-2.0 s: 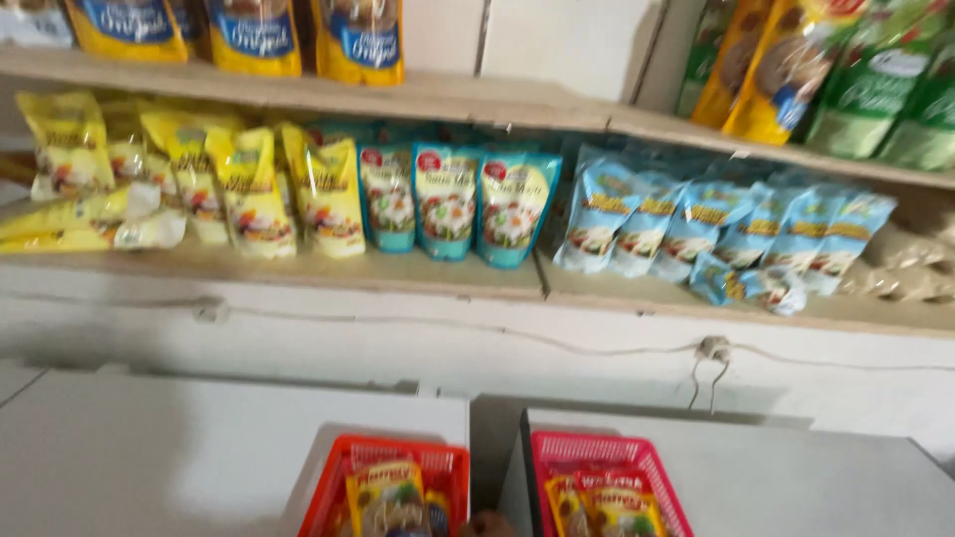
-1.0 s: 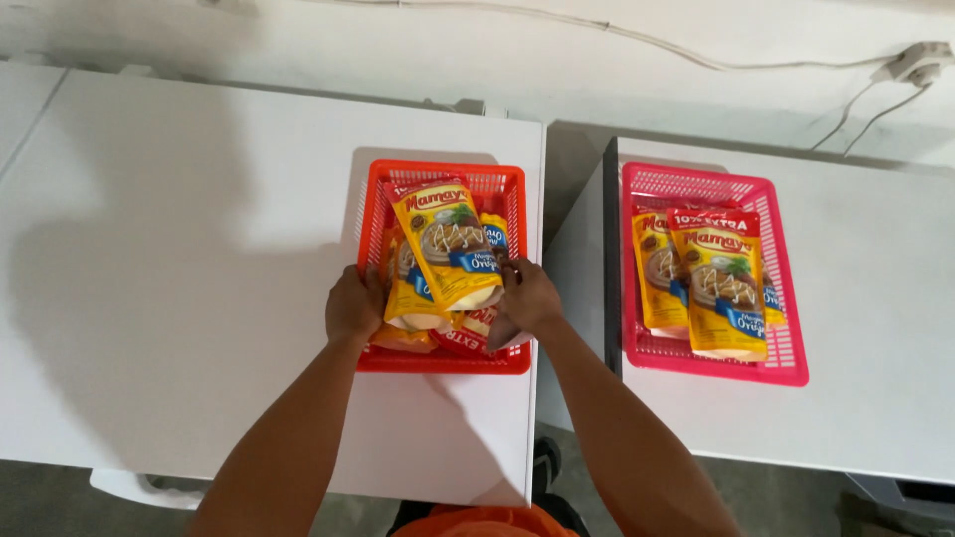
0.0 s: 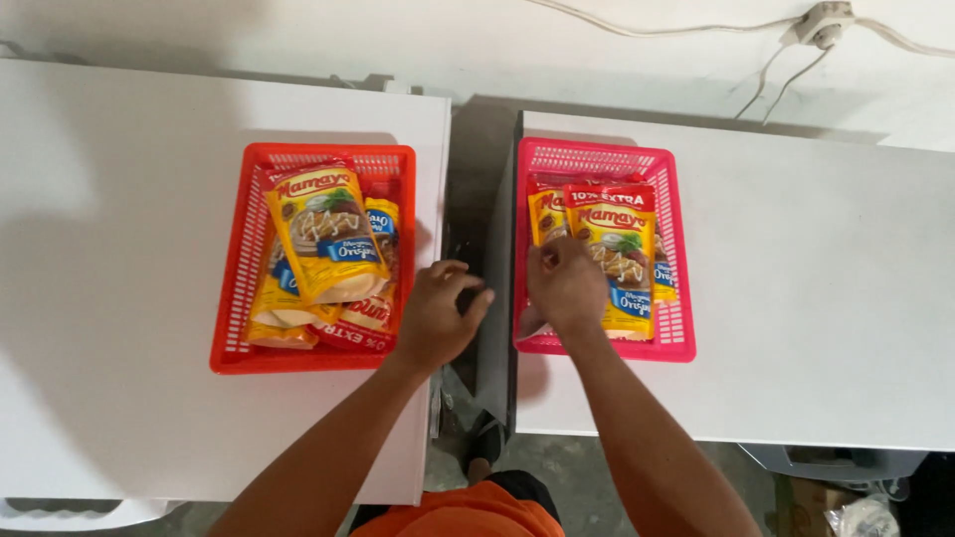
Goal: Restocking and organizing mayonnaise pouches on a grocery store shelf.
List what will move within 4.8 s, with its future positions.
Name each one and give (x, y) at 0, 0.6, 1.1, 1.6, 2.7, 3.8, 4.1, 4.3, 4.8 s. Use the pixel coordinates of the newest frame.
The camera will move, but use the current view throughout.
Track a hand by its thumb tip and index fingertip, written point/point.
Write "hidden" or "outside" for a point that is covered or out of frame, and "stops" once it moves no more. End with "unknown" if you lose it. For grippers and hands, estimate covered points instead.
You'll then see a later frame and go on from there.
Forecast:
red plastic basket of mayonnaise pouches: (315, 258) (315, 258) (315, 258) (326, 249) (300, 243) (318, 246) stops
pink plastic basket of mayonnaise pouches: (603, 248) (606, 257) (605, 261) (606, 258) (659, 266) (684, 281) (620, 274) (552, 270) (498, 269)
yellow Mamayo mayonnaise pouch with red top: (615, 261) (615, 261) (610, 275) (606, 274) (653, 279) (684, 296) (619, 288) (556, 284) (504, 280)
small mauve cloth: (531, 319) (610, 326) (616, 327) (626, 327) (672, 327) (721, 338) (661, 324) (602, 325) (555, 316)
left hand: (489, 297)/(476, 281) (530, 331)/(516, 278) (519, 305)/(503, 285) (432, 276)/(411, 244) (371, 254)/(353, 219) (618, 267)/(608, 236) (555, 262)/(543, 225) (493, 258)/(479, 226) (438, 261)/(425, 235)
right hand: (533, 251)/(546, 253) (578, 280)/(662, 251) (590, 278)/(642, 262) (635, 258)/(649, 258) (681, 270)/(698, 257) (743, 273)/(759, 273) (668, 276)/(694, 265) (599, 274)/(628, 259) (543, 274)/(571, 249)

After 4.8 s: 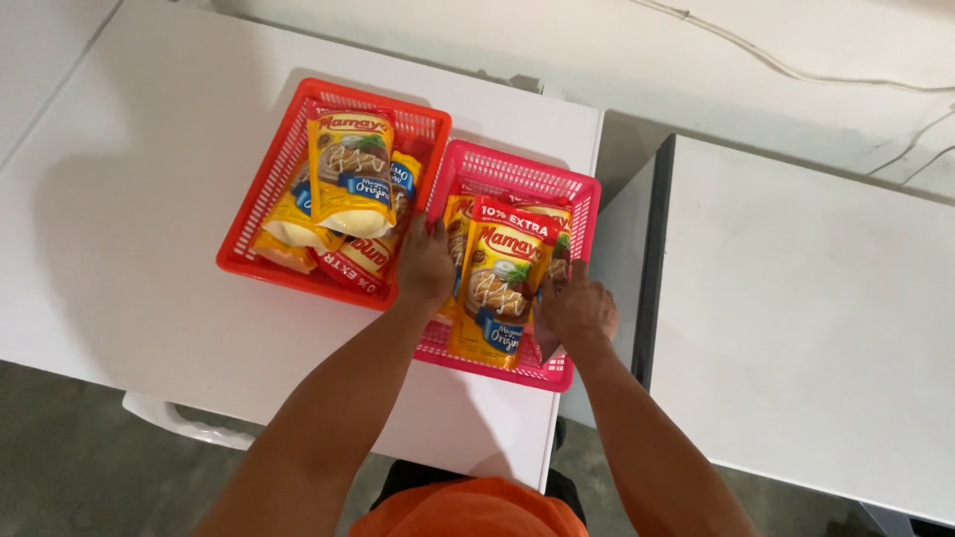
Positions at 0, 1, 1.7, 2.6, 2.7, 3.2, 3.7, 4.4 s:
pink plastic basket of mayonnaise pouches: (501, 265) (514, 243) stops
yellow Mamayo mayonnaise pouch with red top: (503, 282) (511, 273) (508, 268) (498, 269) (495, 269) (497, 241) (499, 185) (578, 48)
small mauve cloth: (545, 330) (549, 311) (455, 275) (516, 202) (502, 230) (492, 236) (531, 179) (575, 217)
left hand: (443, 247)/(437, 219) (499, 223)/(489, 236) (474, 206)/(506, 221) (458, 204)/(491, 215) (456, 201)/(491, 211) (456, 182)/(498, 195) (471, 142)/(528, 159) (528, 100)/(483, 9)
right hand: (543, 284)/(576, 269) (534, 242)/(546, 253) (461, 284)/(457, 271) (492, 230)/(483, 218) (488, 273)/(485, 236) (508, 289)/(499, 247) (539, 202)/(545, 189) (627, 149)/(569, 164)

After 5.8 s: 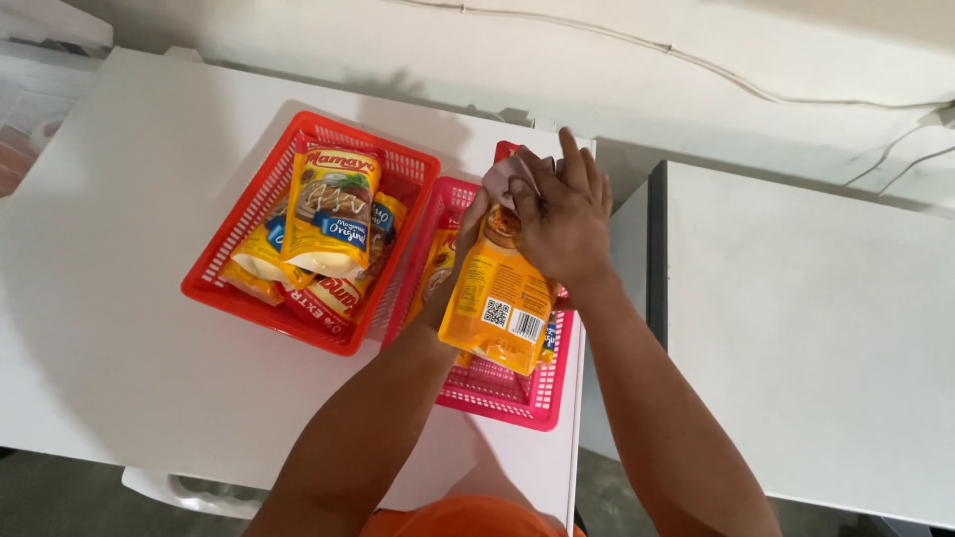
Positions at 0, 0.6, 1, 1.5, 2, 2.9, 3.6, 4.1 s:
yellow Mamayo mayonnaise pouch with red top: (504, 265) (488, 286) (498, 292) (492, 285) (465, 221) (547, 205) (685, 99) outside
small mauve cloth: (507, 179) (543, 270) (515, 276) (474, 278) (522, 314) (522, 324) (608, 252) (811, 162)
left hand: (484, 180)/(541, 168) (465, 236)/(511, 248) (475, 234)/(520, 238) (458, 227)/(527, 232) (406, 175)/(470, 167) (543, 144)/(553, 159) outside outside
right hand: (519, 187)/(526, 151) (555, 221)/(565, 200) (447, 309)/(450, 297) (460, 314)/(477, 275) (487, 311)/(529, 267) (552, 283)/(511, 274) (667, 213)/(637, 198) (928, 85)/(860, 79)

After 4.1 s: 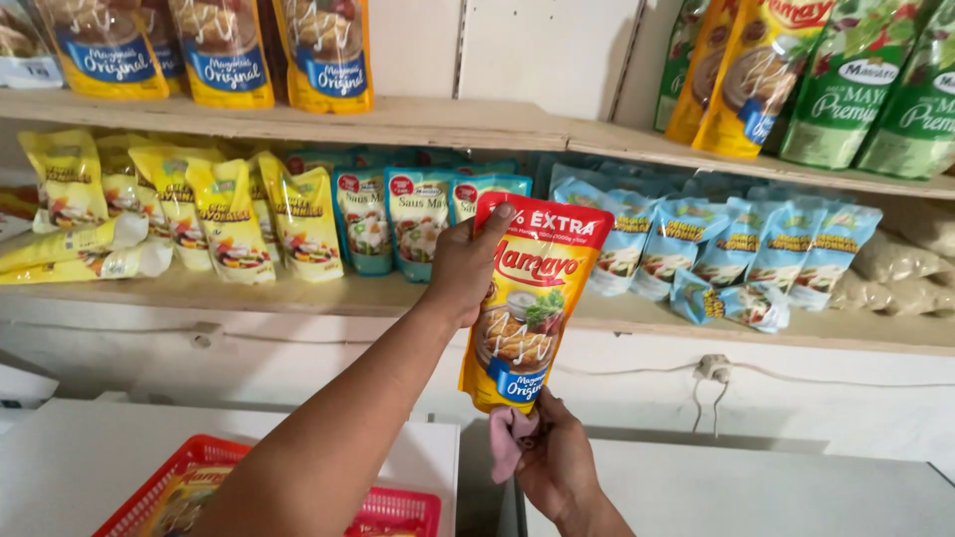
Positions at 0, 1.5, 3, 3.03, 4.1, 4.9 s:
yellow Mamayo mayonnaise pouch with red top: (530, 303) (693, 6) (665, 38) (661, 40) (642, 7) outside
small mauve cloth: (509, 440) (687, 112) (673, 128) (674, 126) (677, 45) (664, 64)
left hand: (503, 210)/(517, 225) outside (650, 117)/(596, 74) (649, 118)/(595, 74) outside outside
right hand: (547, 391)/(513, 391) (717, 61)/(696, 85) (690, 80)/(671, 105) (690, 77)/(672, 101) (673, 4)/outside outside

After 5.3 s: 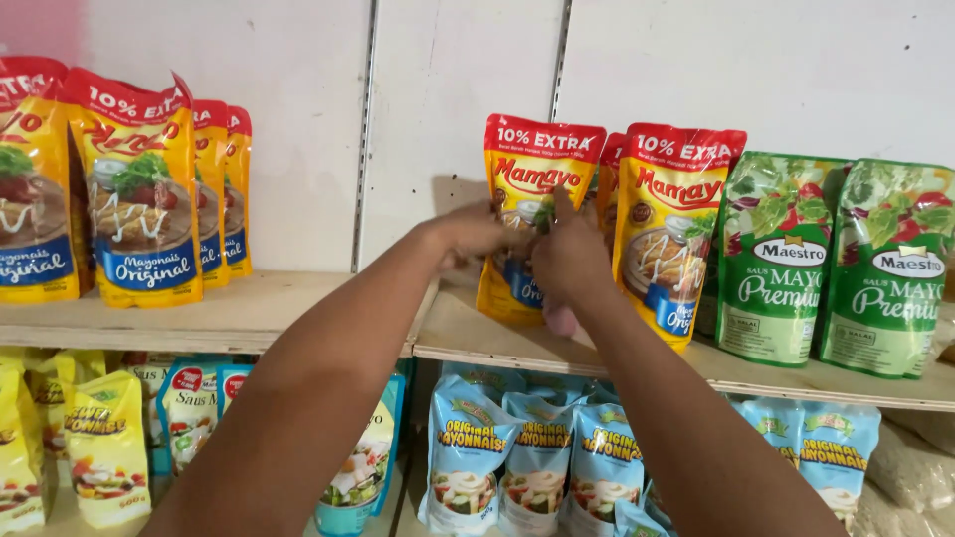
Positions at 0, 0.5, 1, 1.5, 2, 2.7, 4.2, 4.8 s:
yellow Mamayo mayonnaise pouch with red top: (534, 216) (531, 218) (525, 223) (529, 235) (535, 238) (535, 224) (519, 214) (520, 217)
small mauve cloth: (560, 316) (564, 347) (559, 347) (554, 346) (556, 347) (559, 342) (546, 336) (547, 330)
left hand: (533, 239)/(528, 225) (501, 297)/(497, 296) (500, 303)/(496, 291) (535, 221)/(511, 236) (515, 196)/(514, 213) (521, 194)/(514, 193) (499, 159)/(501, 146) (518, 143)/(536, 120)
right hand: (545, 222)/(558, 184) (532, 296)/(519, 276) (541, 293)/(532, 288) (541, 298)/(528, 296) (544, 297)/(523, 291) (548, 280)/(543, 281) (507, 305)/(505, 299) (514, 300)/(525, 269)

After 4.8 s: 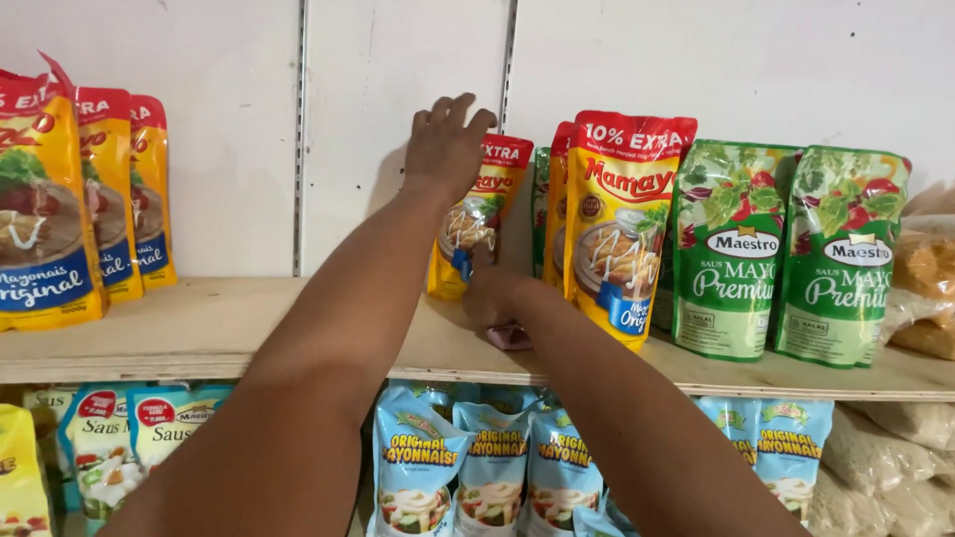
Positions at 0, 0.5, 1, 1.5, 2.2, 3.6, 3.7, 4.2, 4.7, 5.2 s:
yellow Mamayo mayonnaise pouch with red top: (475, 219) (487, 209) (495, 217) (484, 202) (487, 212) (482, 208) (481, 209) (479, 215) (448, 227) (448, 227)
left hand: (469, 141)/(487, 116) (497, 124)/(504, 124) (486, 141)/(430, 111) (439, 141)/(440, 142) (523, 146)/(529, 144) (475, 271)/(451, 269) (476, 272)/(450, 271) (427, 322)/(418, 320) (381, 390)/(389, 385) outside/(293, 469)
right hand: (472, 308)/(483, 273) (500, 325)/(480, 258) (509, 345)/(463, 244) (506, 322)/(473, 271) (492, 327)/(481, 317) (484, 317)/(493, 336) (480, 311)/(490, 337) (485, 293)/(483, 284) (415, 351)/(425, 326) (283, 515)/(285, 490)

